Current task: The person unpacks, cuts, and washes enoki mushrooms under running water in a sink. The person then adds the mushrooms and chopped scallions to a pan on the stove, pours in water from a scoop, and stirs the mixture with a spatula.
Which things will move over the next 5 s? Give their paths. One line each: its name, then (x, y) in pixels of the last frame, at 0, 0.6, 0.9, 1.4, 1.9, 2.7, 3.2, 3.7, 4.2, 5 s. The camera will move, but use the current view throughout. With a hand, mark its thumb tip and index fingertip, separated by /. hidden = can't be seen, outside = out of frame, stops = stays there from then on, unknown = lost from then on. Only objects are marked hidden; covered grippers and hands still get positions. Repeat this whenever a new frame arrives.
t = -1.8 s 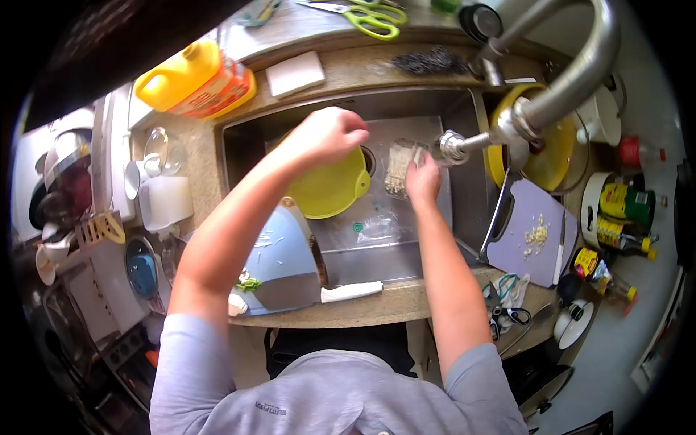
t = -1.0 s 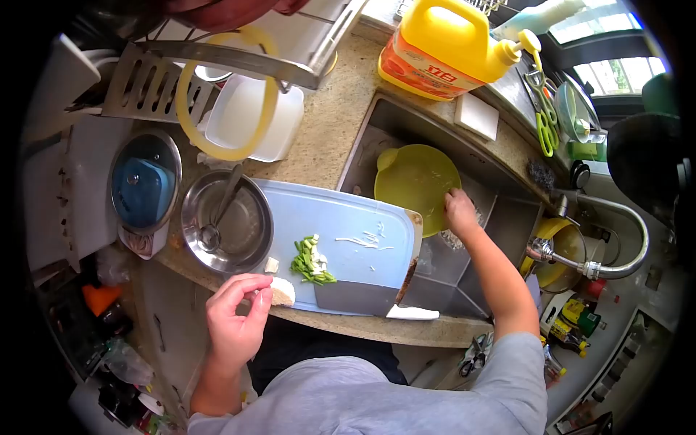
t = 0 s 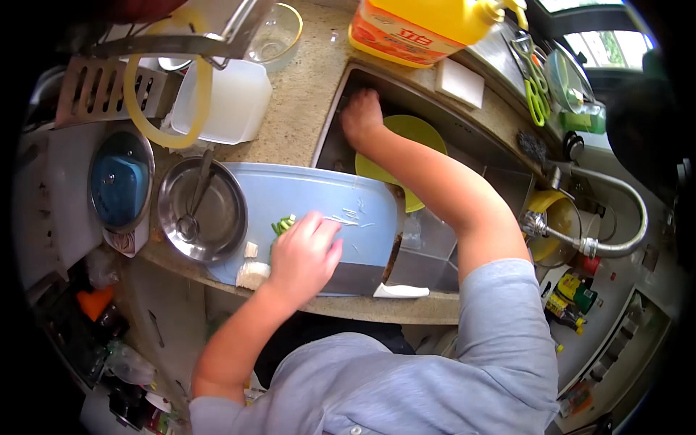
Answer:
left hand: (336, 241)/(335, 233) (436, 238)/(428, 235) (464, 208)/(458, 206) (465, 197)/(459, 176) (451, 185)/(453, 176) (465, 192)/(463, 181) (500, 254)/(494, 248) (441, 289)/(442, 276) (476, 332)/(474, 335) (464, 427)/(475, 419)
right hand: (351, 119)/(354, 116) (448, 213)/(449, 216) (455, 206)/(453, 206) (465, 205)/(467, 204) (464, 197)/(464, 196) (469, 206)/(469, 201) (506, 293)/(511, 289) (455, 404)/(458, 403) outside (408, 417)/(411, 418)

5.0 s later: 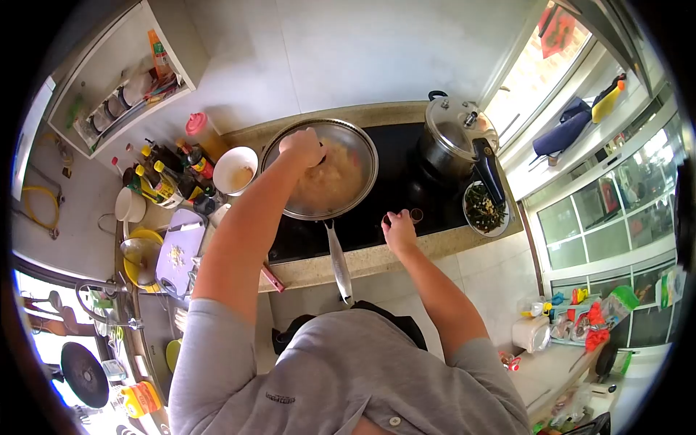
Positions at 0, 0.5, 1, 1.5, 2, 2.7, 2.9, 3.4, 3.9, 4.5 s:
glass pan lid with black knob: (321, 169) (319, 156) (189, 163) (133, 226) (110, 257) (118, 310) (118, 313) (116, 311) (117, 311) (118, 317)
metal spatula with red handle: (270, 276) (270, 276) (238, 257) (235, 251) (318, 168) (345, 210) (333, 209) (315, 172) (345, 176) (325, 154)
left hand: (327, 149)/(309, 141) (304, 141)/(289, 140) (178, 168)/(181, 163) (135, 228)/(132, 218) (113, 264)/(114, 258) (125, 308)/(128, 314) (124, 311)/(128, 317) (123, 308)/(127, 314) (123, 307)/(126, 313) (128, 313)/(130, 320)
right hand: (384, 226)/(388, 215) (384, 226)/(396, 210) (267, 288)/(272, 280) (264, 290)/(269, 279) (346, 196)/(344, 180) (396, 228)/(386, 210) (374, 237)/(368, 218) (350, 198)/(344, 183) (400, 193)/(388, 176) (368, 166)/(371, 159)

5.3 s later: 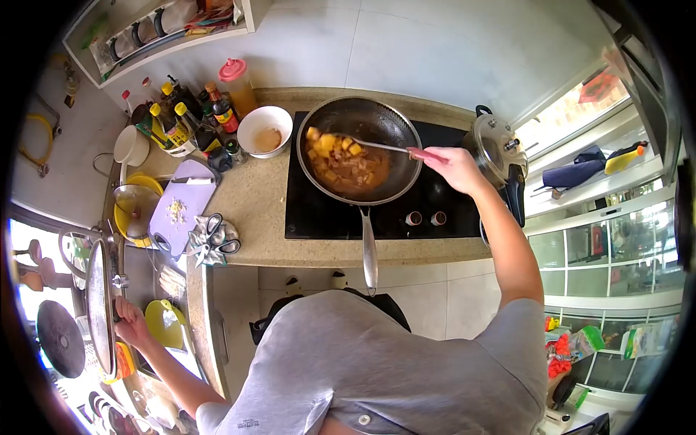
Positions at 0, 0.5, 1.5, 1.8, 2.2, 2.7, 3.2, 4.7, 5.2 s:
glass pan lid with black knob: (101, 309) (110, 315) (116, 313) (147, 321) (148, 352) outside outside hidden hidden
metal spatula with red handle: (383, 147) (423, 190) (367, 189) stops
left hand: (111, 306)/(112, 305) (120, 315)/(119, 305) (111, 320)/(110, 305) (137, 324)/(142, 312) (144, 362)/(142, 345) outside outside (113, 184)/(116, 188) (117, 183)/(120, 186)
right hand: (425, 159)/(423, 152) (470, 204)/(466, 188) (333, 220)/(334, 196) (164, 233)/(164, 219) (207, 250)/(206, 244) (211, 324)/(205, 318) (182, 370)/(179, 360) (119, 167)/(121, 167) (134, 166)/(137, 164)

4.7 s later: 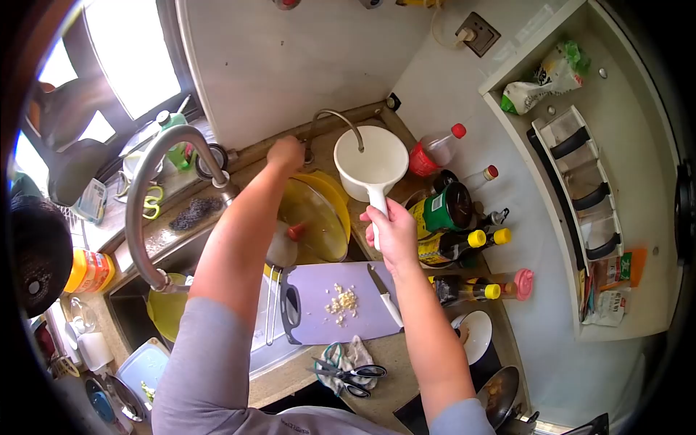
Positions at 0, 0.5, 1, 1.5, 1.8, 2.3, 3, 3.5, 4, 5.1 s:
bunch of white enoki mushrooms: (234, 289) (234, 289) (234, 289) (240, 282) (239, 284) (238, 284) (210, 313) (187, 338) (178, 340) (143, 314)
white plastic water scoop: (371, 161) (376, 174) stops
left hand: (302, 148)/(296, 151) (298, 140)/(296, 144) (242, 307)/(243, 309) (244, 288)/(225, 283) (244, 288)/(219, 285) (240, 290)/(226, 287) (206, 316)/(210, 304) (184, 349)/(190, 330) (183, 360)/(181, 336) (129, 324)/(142, 298)
right hand: (369, 208)/(368, 207) (372, 217)/(372, 214) (338, 265)/(373, 238) (252, 400)/(250, 387) (263, 399)/(263, 387) (278, 395)/(280, 384) (215, 339)/(231, 320) (179, 337)/(192, 313) (165, 353)/(181, 322) outside/(397, 424)

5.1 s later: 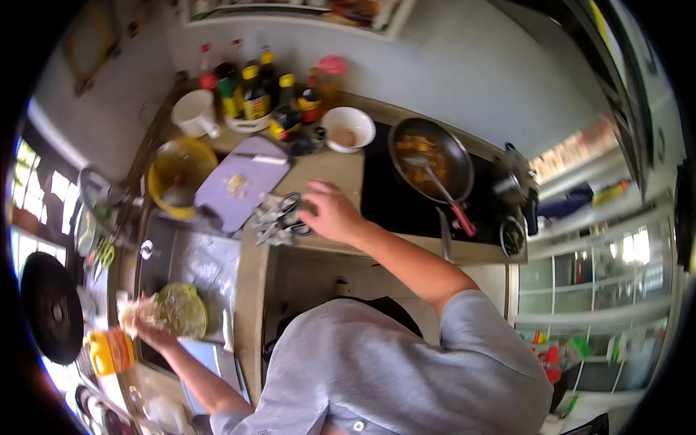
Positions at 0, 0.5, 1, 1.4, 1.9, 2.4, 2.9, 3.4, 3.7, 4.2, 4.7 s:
bunch of white enoki mushrooms: (144, 313) (139, 309) (129, 319) (157, 267) (433, 156) (427, 163) (415, 157) stops
clear plastic tray: (201, 263) (201, 263) (201, 263) (201, 263) hidden hidden hidden (193, 262) (194, 262) (190, 251) (190, 251)
metal spatula with red handle: (442, 190) (439, 185) (458, 192) (474, 197) (486, 199) (490, 200) (458, 184) (467, 195) stops
left hand: (133, 316)/(134, 299) (130, 308)/(130, 295) (121, 321)/(119, 307) (145, 269)/(157, 251) (435, 146)/(430, 148) (427, 144)/(413, 139) (318, 192)/(313, 203) (206, 253)/(205, 264) (203, 247)/(200, 259) (196, 270)/(196, 273) (207, 281)/(209, 282)
right hand: (302, 215)/(306, 198) (459, 217)/(462, 202) (476, 222)/(477, 207) (495, 228)/(497, 214) (501, 232)/(505, 219) (506, 236)/(511, 222) (478, 214)/(475, 198) (486, 238)/(488, 227) (489, 240)/(500, 229) (481, 224)/(491, 214) (484, 223)/(492, 216)

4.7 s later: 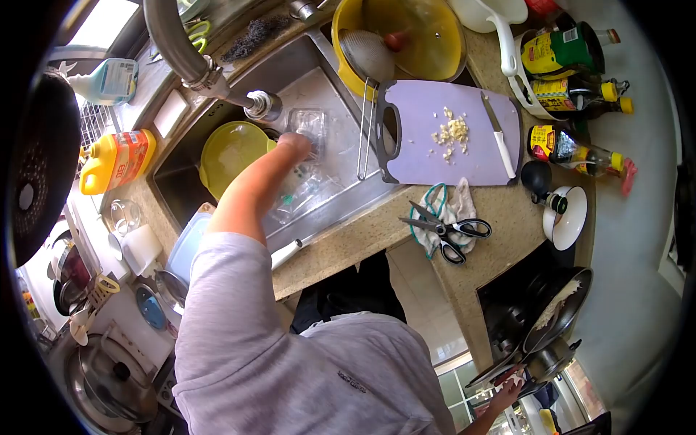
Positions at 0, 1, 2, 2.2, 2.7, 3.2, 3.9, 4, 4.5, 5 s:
white plastic water scoop: (486, 9) (486, 9) (486, 9) (486, 9) outside (501, 11) (604, 290) (578, 348) (544, 414) (565, 380)
few thin enoki strands: hidden hidden (290, 148) (283, 154) (264, 172) (246, 185) (367, 208) (443, 246) (575, 320) hidden
left hand: (300, 153)/(300, 152) (301, 136)/(299, 121) (291, 154)/(289, 163) (282, 159)/(285, 167) (258, 168)/(267, 180) (240, 179)/(247, 192) (362, 187)/(358, 204) (453, 226)/(452, 239) (565, 330)/(568, 316) (569, 323)/(570, 314)
right hand: (512, 380)/(519, 379) (542, 371)/(550, 371) outside outside (489, 29)/(504, 31) (504, 38)/(509, 51) (562, 382)/(554, 382) (534, 413)/(529, 411) (512, 434)/(511, 431) (538, 402)/(535, 403)

